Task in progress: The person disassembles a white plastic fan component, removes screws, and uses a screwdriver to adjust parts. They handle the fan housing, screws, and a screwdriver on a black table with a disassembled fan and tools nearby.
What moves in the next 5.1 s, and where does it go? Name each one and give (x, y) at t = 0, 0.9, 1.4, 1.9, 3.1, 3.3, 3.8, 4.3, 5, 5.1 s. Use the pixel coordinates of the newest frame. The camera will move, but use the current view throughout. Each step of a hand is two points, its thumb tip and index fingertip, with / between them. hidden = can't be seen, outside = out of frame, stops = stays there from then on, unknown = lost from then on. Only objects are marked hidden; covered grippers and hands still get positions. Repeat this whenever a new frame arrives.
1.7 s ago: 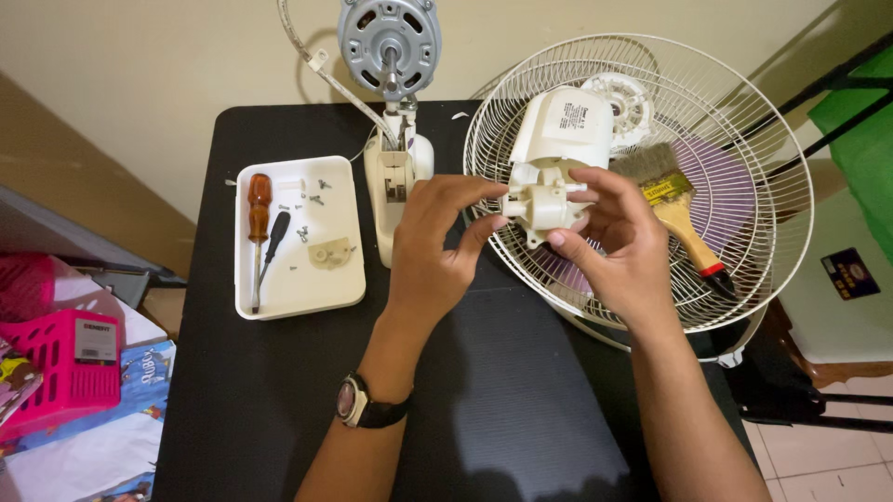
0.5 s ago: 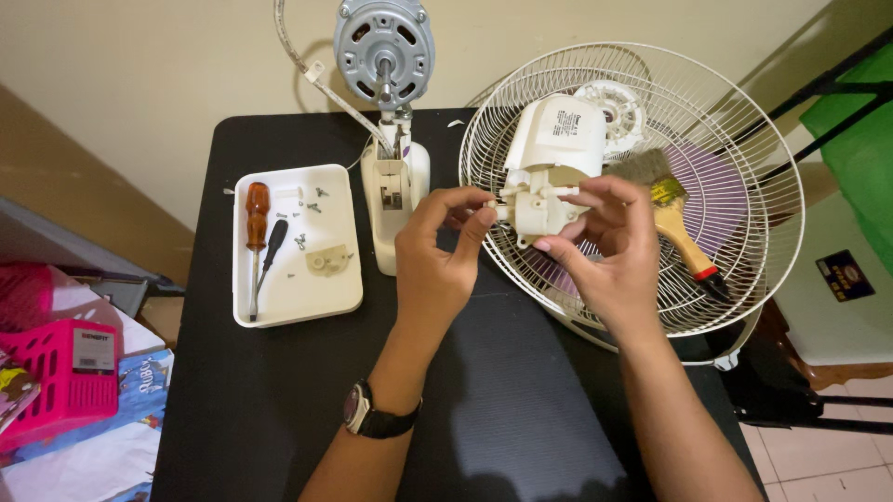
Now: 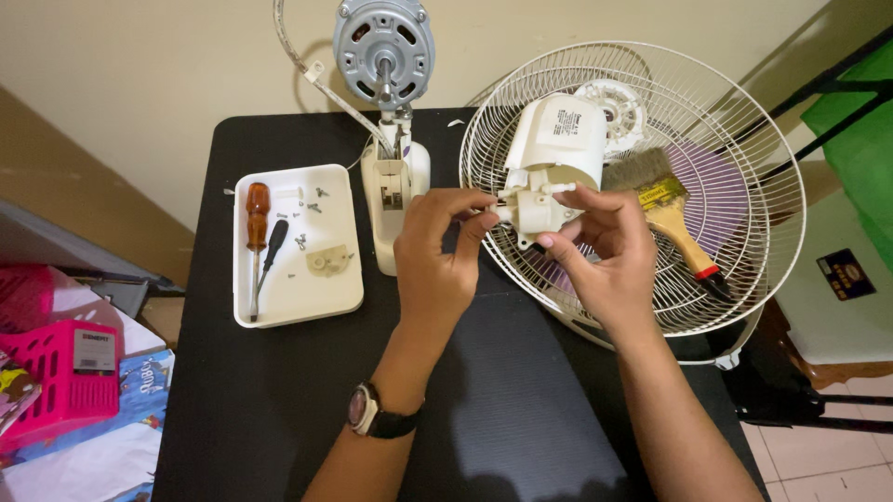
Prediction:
white plastic gearbox housing: (537, 211) (539, 214) (538, 214) (540, 215) (532, 215) (528, 214) (522, 216) (528, 215) (387, 264) (363, 268)
left hand: (498, 213)/(486, 200) (501, 217)/(491, 207) (497, 208)/(494, 203) (499, 214)/(491, 205) (496, 214)/(488, 201) (489, 217)/(495, 212) (484, 210)/(482, 198) (492, 216)/(487, 200) (321, 269)/(313, 258) (284, 268)/(276, 257)
right hand: (543, 236)/(576, 196) (546, 237)/(576, 191) (545, 239)/(578, 185) (546, 240)/(573, 184) (538, 237)/(555, 189) (537, 234)/(546, 190) (528, 244)/(544, 190) (532, 244)/(548, 189) (400, 290)/(404, 235) (377, 292)/(375, 240)

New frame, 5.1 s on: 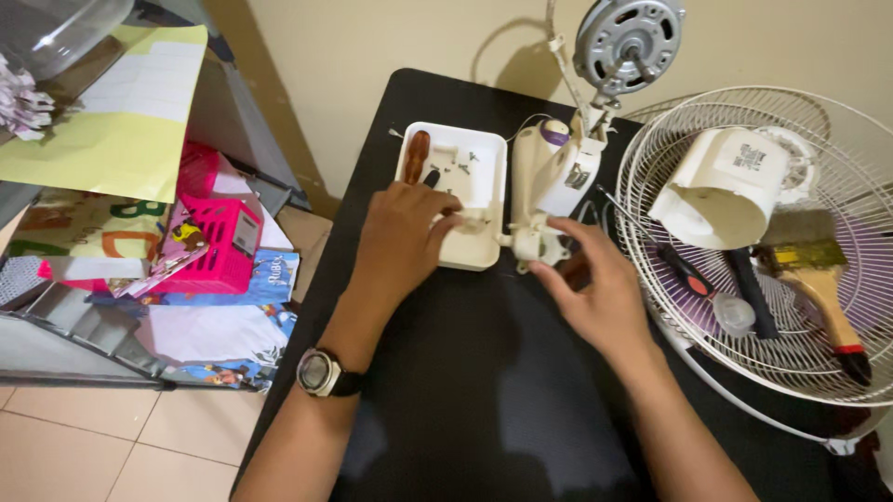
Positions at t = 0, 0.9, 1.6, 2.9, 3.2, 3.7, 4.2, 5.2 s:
white plastic gearbox housing: (536, 243) (471, 235) (486, 239) (486, 239) (486, 239) (486, 239) (486, 239) (456, 218)
red and black screwdriver: (670, 257) (670, 257) (670, 257) (663, 243) (583, 279) (567, 274) (551, 275) (551, 275)
left hand: (458, 220)/(453, 208) (451, 225)/(452, 217) (488, 227)/(498, 211) (523, 252)/(534, 241) (512, 254)/(523, 242) (501, 253)/(519, 242) (478, 250)/(487, 211) (458, 233)/(452, 190)
right hand: (534, 269)/(553, 221) (476, 259)/(494, 224) (525, 265)/(532, 240) (634, 261)/(659, 238) (562, 256)/(585, 239) (556, 264)/(571, 243) (549, 271)/(555, 244) (501, 240)/(512, 216)

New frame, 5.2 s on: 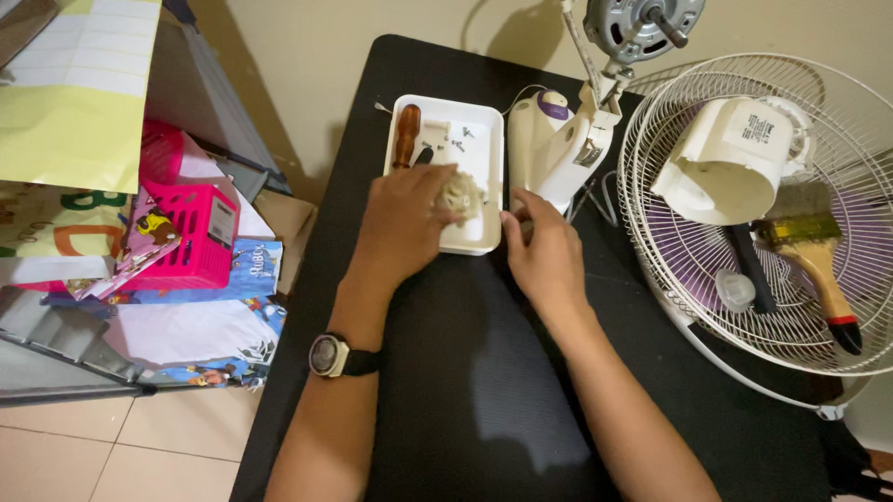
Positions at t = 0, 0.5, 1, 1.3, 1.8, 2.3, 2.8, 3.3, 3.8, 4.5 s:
white plastic gearbox housing: (459, 198) (413, 173) (413, 179) (409, 172) (556, 174) (744, 164) (734, 174) (739, 177) (740, 182) (735, 186)
flat beige gearbox cover: hidden (452, 201) (450, 189) (448, 190) (625, 176) (790, 181) (770, 180) (763, 181) (752, 182) (740, 189)
left hand: (460, 214)/(453, 167) (418, 196)/(399, 141) (423, 201)/(404, 150) (422, 194)/(395, 140) (555, 209)/(539, 131) (722, 213)/(742, 116) (709, 224)/(730, 138) (708, 218)/(744, 143) (713, 228)/(759, 147) (703, 233)/(745, 156)
right hand: (505, 219)/(516, 194) (465, 225)/(465, 200) (463, 212)/(456, 192) (451, 213)/(459, 178) (615, 204)/(643, 163) (773, 205)/(813, 166) (757, 202)/(790, 162) (752, 204)/(781, 167) (741, 205)/(774, 168) (725, 218)/(759, 182)

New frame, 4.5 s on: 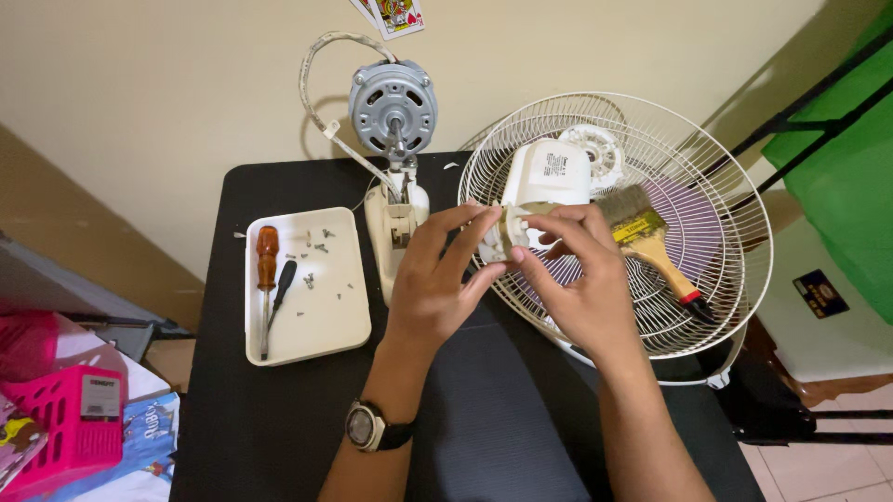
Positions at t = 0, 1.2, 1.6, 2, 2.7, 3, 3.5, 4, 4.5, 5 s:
flat beige gearbox cover: (515, 230) (514, 231) (514, 231) (513, 234) (515, 223) (520, 227) (513, 240) (513, 241) (511, 235) (498, 240)
left hand: (507, 272)/(495, 210) (511, 274)/(496, 210) (512, 276)/(500, 212) (512, 267)/(502, 210) (516, 261)/(477, 206) (524, 261)/(489, 208) (496, 234)/(482, 199) (491, 237)/(487, 205) (491, 230)/(484, 202) (477, 236)/(469, 207)
right hand: (513, 256)/(526, 221) (515, 258)/(518, 221) (508, 260)/(514, 219) (514, 257)/(513, 213) (525, 242)/(529, 203) (531, 238)/(526, 216) (532, 240)/(532, 217) (531, 239)/(534, 213) (537, 233)/(538, 203) (522, 236)/(525, 204)

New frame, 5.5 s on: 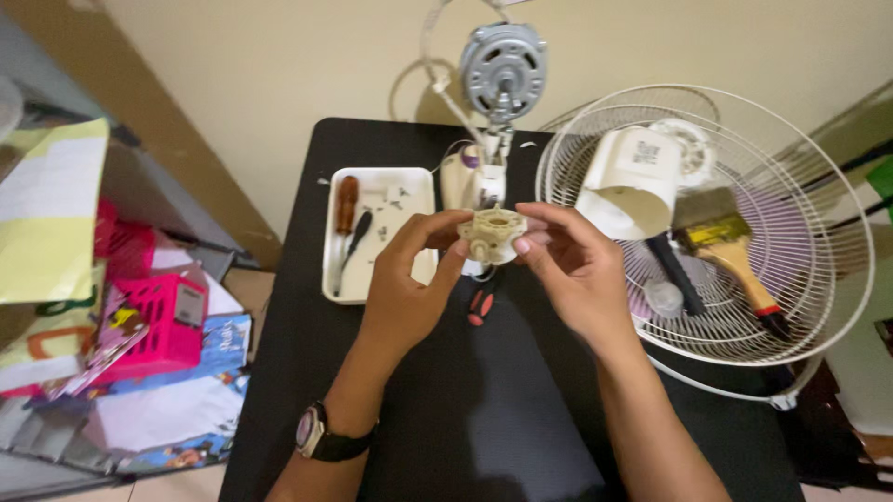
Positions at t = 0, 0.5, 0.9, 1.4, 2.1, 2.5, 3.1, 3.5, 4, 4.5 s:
white plastic gearbox housing: (491, 236) (354, 234) (339, 230) (341, 233) (341, 234) (343, 235) (415, 208) (547, 187) (543, 188) (551, 194)
flat beige gearbox cover: (488, 247) (355, 243) (340, 239) (343, 242) (343, 242) (345, 243) (416, 221) (547, 201) (542, 203) (548, 210)
small metal screw: hidden hidden hidden hidden hidden hidden (477, 216) (587, 192) stops
left hand: (466, 246)/(467, 217) (335, 242)/(329, 224) (327, 244)/(317, 227) (333, 245)/(322, 227) (334, 242)/(321, 226) (333, 243)/(322, 227) (396, 227)/(384, 202) (525, 202)/(518, 173) (523, 209)/(514, 181) (525, 215)/(517, 183)
right hand: (519, 247)/(522, 209) (391, 248)/(387, 213) (413, 256)/(387, 250) (398, 257)/(389, 254) (390, 262)/(387, 259) (385, 266)/(382, 261) (491, 216)/(490, 206) (594, 197)/(598, 189) stops

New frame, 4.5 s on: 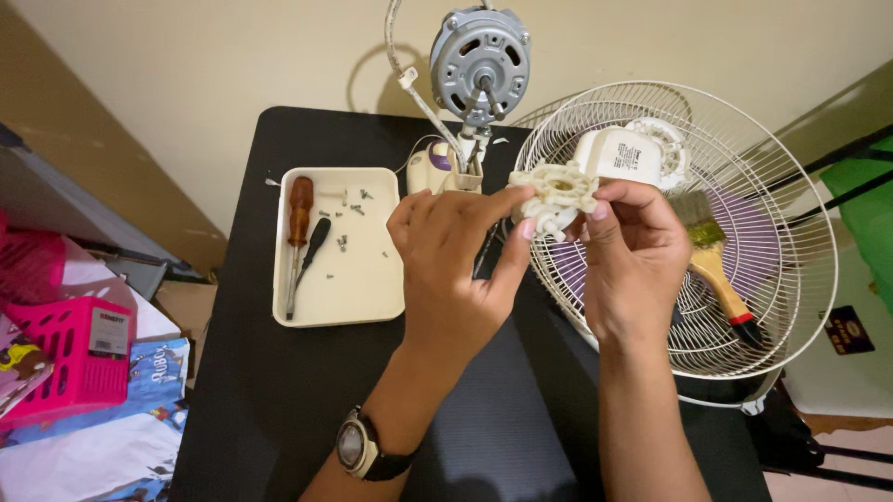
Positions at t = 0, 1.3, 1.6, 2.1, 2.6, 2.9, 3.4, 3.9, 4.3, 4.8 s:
flat beige gearbox cover: (553, 218) (551, 220) (558, 221) (558, 230) (551, 229) stops
left hand: (529, 224)/(524, 190) (535, 223)/(529, 194) (543, 229)/(535, 186) (545, 237)/(547, 196) (537, 228)/(535, 193) (535, 228)/(533, 193) (536, 228)/(536, 194) (539, 232)/(538, 195) (535, 231)/(536, 196) (530, 224)/(527, 189)
right hand: (596, 202)/(599, 194) (583, 204)/(594, 193) (590, 204)/(601, 194) (598, 204)/(609, 201) (585, 210)/(598, 202) (586, 206)/(598, 197) (580, 204)/(588, 193) (586, 206)/(589, 189) (581, 207)/(574, 181) (575, 213)/(565, 178)

